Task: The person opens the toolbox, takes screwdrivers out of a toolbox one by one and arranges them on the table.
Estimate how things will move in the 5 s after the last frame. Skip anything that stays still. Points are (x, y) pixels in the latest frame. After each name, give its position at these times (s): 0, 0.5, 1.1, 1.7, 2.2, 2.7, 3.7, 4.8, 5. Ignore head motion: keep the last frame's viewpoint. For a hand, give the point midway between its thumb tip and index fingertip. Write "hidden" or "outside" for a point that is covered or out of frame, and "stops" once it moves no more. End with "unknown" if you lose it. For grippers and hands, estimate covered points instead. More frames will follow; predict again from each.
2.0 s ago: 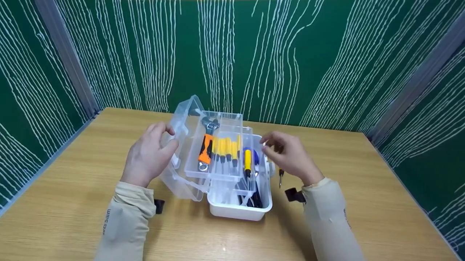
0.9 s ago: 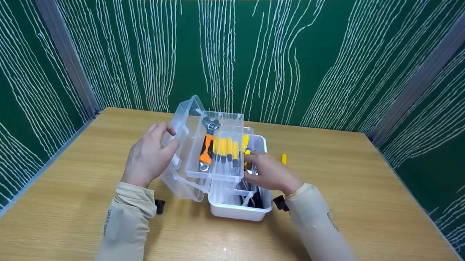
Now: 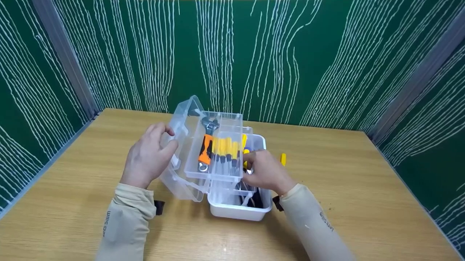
yellow-handled screwdriver: (246, 159) (247, 155) (255, 148) (276, 140) (283, 144) (288, 152) (291, 166) stops
right hand: (248, 169) (250, 162) (259, 155) (283, 144) (290, 146) (294, 154) (296, 168) (296, 140) (293, 135)

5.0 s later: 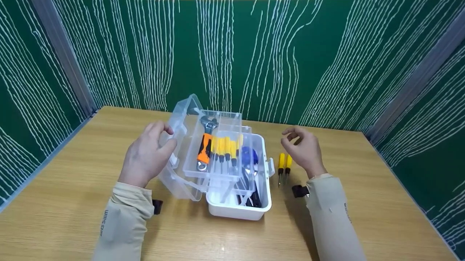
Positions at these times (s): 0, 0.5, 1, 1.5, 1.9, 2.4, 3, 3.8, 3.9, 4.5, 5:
yellow-handled screwdriver: (240, 146) (240, 146) (240, 146) (239, 149) (241, 150) (243, 156) (246, 150) (262, 141) (267, 139) (278, 139) (286, 142)
right hand: (292, 135) (266, 145) (250, 154) (249, 157) (248, 163) (247, 167) (251, 157) (268, 146) (273, 144) (285, 141) (292, 144)

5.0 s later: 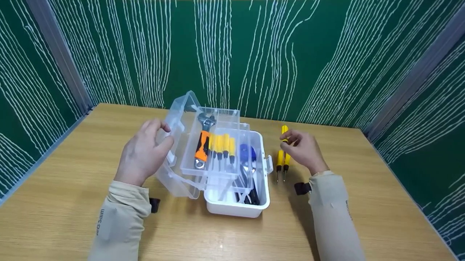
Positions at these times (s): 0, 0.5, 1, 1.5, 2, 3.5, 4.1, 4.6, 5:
yellow-handled screwdriver: (285, 139) (288, 145) (292, 153) (295, 162) (294, 164) (291, 168) stops
right hand: (291, 140) (293, 146) (298, 155) (300, 163) (298, 165) (283, 140) (256, 149) (247, 157) (247, 157)

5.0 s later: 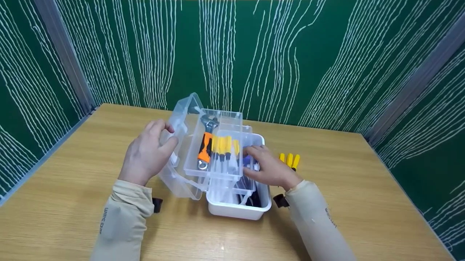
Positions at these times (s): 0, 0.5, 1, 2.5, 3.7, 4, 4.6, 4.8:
yellow-handled screwdriver: (237, 152) (241, 156) (244, 159) (261, 141) (276, 148) (277, 152) (277, 155) (275, 156)
right hand: (249, 160) (249, 161) (248, 163) (268, 147) (282, 149) (282, 153) (281, 159) (280, 162)

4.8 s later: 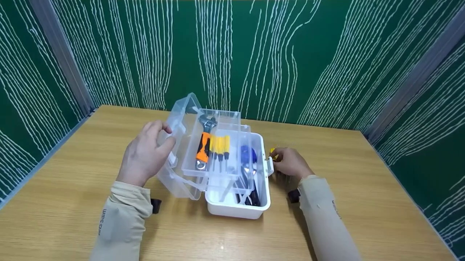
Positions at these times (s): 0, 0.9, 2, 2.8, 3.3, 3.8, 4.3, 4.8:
yellow-handled screwdriver: (227, 151) (227, 151) (227, 151) (227, 151) (227, 151) (246, 145) stops
right hand: (279, 160) (278, 165) (271, 143) (265, 147) (257, 150) (251, 157) (252, 162) (251, 165)

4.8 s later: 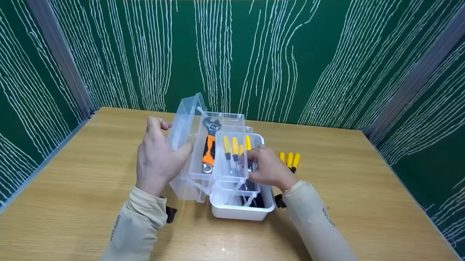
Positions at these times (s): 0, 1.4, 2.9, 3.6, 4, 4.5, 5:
yellow-handled screwdriver: (249, 148) (277, 144) (277, 156) (276, 160) (276, 160) hidden hidden
right hand: (252, 166) (283, 147) (282, 161) (279, 163) (280, 147) (258, 150) (252, 157)

